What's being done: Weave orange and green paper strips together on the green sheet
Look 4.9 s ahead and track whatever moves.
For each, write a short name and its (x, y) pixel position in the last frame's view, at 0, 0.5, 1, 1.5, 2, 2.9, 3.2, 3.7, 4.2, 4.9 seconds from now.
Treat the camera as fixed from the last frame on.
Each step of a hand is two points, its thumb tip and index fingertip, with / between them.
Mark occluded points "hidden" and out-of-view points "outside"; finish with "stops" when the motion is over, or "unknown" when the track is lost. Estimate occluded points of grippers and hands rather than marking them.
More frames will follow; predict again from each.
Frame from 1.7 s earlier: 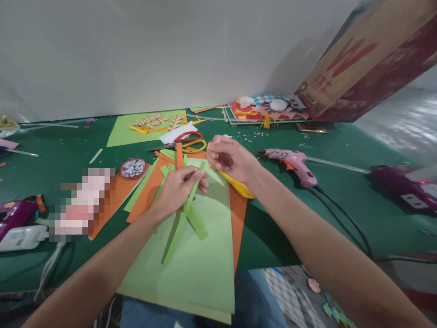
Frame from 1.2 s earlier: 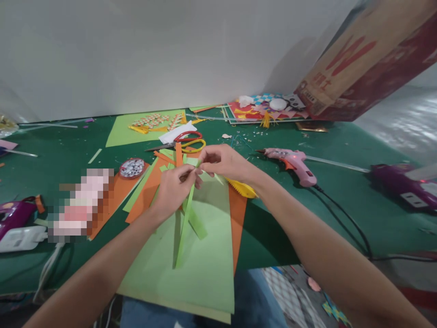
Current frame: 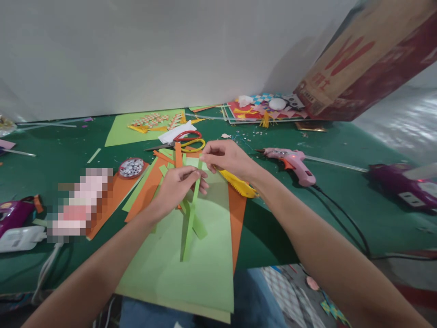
narrow folded green paper strip: (193, 208) (192, 203) (192, 201) (192, 201) (196, 196) (202, 194) (202, 193) (199, 190) (200, 197) (200, 194)
right hand: (199, 160)/(206, 163) (196, 164)/(210, 166) (197, 166)/(209, 169) (197, 164)/(208, 167) (197, 162)/(210, 163) (190, 167)/(204, 170) (189, 167)/(203, 169) (195, 168)/(205, 169) (202, 151)/(217, 153) (198, 156)/(209, 160)

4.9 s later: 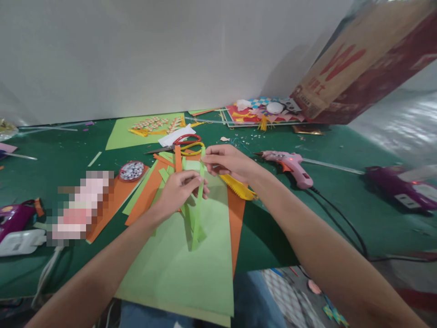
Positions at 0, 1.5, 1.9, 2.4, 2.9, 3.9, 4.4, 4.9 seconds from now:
narrow folded green paper strip: (199, 197) (217, 218) (204, 222) (208, 224) (216, 223) (207, 227) (210, 220) (216, 218)
left hand: (207, 177)/(207, 188) (199, 170)/(199, 175) (199, 169)/(198, 175) (200, 172)/(198, 177) (198, 170)/(200, 180) (202, 173)/(198, 181) (193, 168)/(191, 178) (192, 169)/(191, 179)
right hand: (198, 160)/(208, 163) (199, 181)/(211, 181) (200, 171)/(207, 177) (198, 173)/(207, 179) (202, 175)/(209, 180) (204, 176)/(207, 176) (198, 173)/(204, 175) (192, 172)/(202, 175)

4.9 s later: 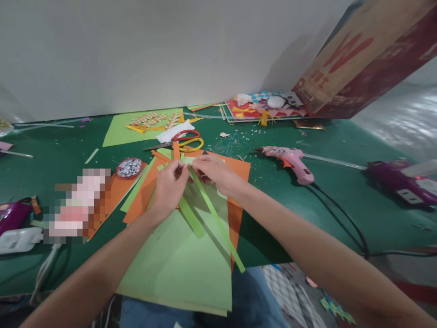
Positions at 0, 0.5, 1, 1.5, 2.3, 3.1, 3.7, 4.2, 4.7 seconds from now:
narrow folded green paper strip: (214, 215) (207, 207) (204, 201) (198, 190) (186, 174) (177, 163) (174, 160) (171, 159) (191, 156)
left hand: (189, 165)/(189, 176) (179, 158)/(178, 170) (187, 155)/(178, 171) (176, 152)/(173, 166) (179, 151)/(177, 164) (177, 152)/(173, 167) (174, 149)/(172, 165) (171, 148)/(169, 164) (202, 172)/(189, 187)
right hand: (190, 168)/(200, 171) (189, 172)/(198, 174) (189, 171)/(198, 174) (189, 173)/(198, 174) (191, 174)/(199, 175) (190, 172)/(197, 175) (190, 173)/(196, 176) (192, 170)/(198, 172) (191, 152)/(199, 162)

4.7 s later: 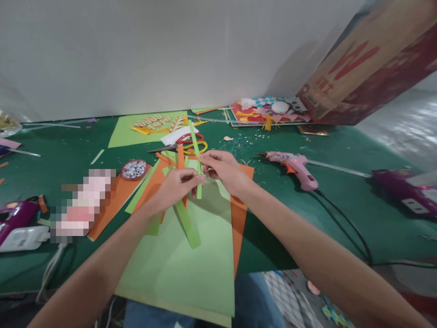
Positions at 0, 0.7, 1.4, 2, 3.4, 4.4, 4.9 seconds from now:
narrow folded green paper strip: (198, 160) (193, 169) (195, 177) (195, 176) (192, 174) stops
wide green paper strip: (180, 209) (180, 209) (180, 209) (180, 209) (187, 213) (188, 219) (185, 218)
orange paper strip: (182, 169) (182, 169) (181, 160) (152, 159) (148, 159) (151, 160) (152, 159)
left hand: (208, 176)/(195, 190) (180, 163)/(181, 161) (182, 154)/(177, 149) (151, 147)/(150, 142) (150, 146)/(148, 145) (154, 147)/(151, 144) (156, 147)/(152, 144)
right hand: (197, 156)/(205, 166) (193, 168)/(202, 176) (198, 177)/(201, 186) (196, 176)/(196, 177) (182, 201)/(179, 205) (187, 207)/(178, 213) (185, 210)/(181, 217)

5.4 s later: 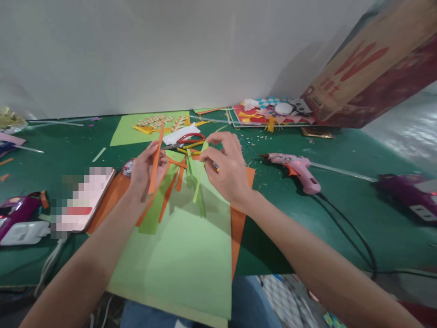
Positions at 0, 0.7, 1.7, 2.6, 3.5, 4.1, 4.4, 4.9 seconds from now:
wide green paper strip: (202, 169) (203, 157) (218, 140) (194, 166) (193, 166) (192, 165) (194, 165) (197, 161)
orange paper strip: (157, 158) (139, 156) (174, 168) (177, 165) stops
left hand: (157, 148)/(153, 142) (140, 142)/(136, 132) (181, 162)/(179, 153) (194, 160)/(193, 163) (193, 159)/(201, 172) (194, 167)/(193, 178) (201, 175)/(200, 177) (202, 169)/(199, 182)
right hand: (211, 154)/(202, 164) (212, 158)/(201, 163) (220, 140)/(229, 120) (195, 166)/(198, 148) (192, 160)/(204, 169) (190, 165)/(194, 171) (190, 164)/(196, 171) (192, 160)/(198, 170)

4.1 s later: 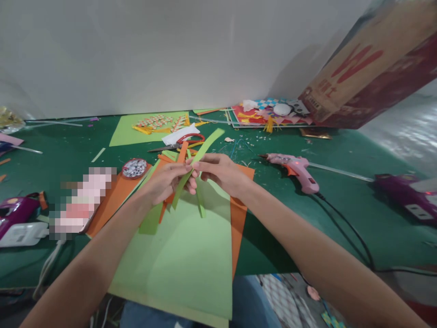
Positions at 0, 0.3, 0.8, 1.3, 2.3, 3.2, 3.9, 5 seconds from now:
left hand: (194, 167)/(194, 179) (202, 175)/(201, 177) (202, 169)/(199, 182) (204, 170)/(200, 182) (200, 173)/(200, 182) (201, 175)/(195, 189) (204, 173)/(201, 184) (200, 169)/(199, 181)

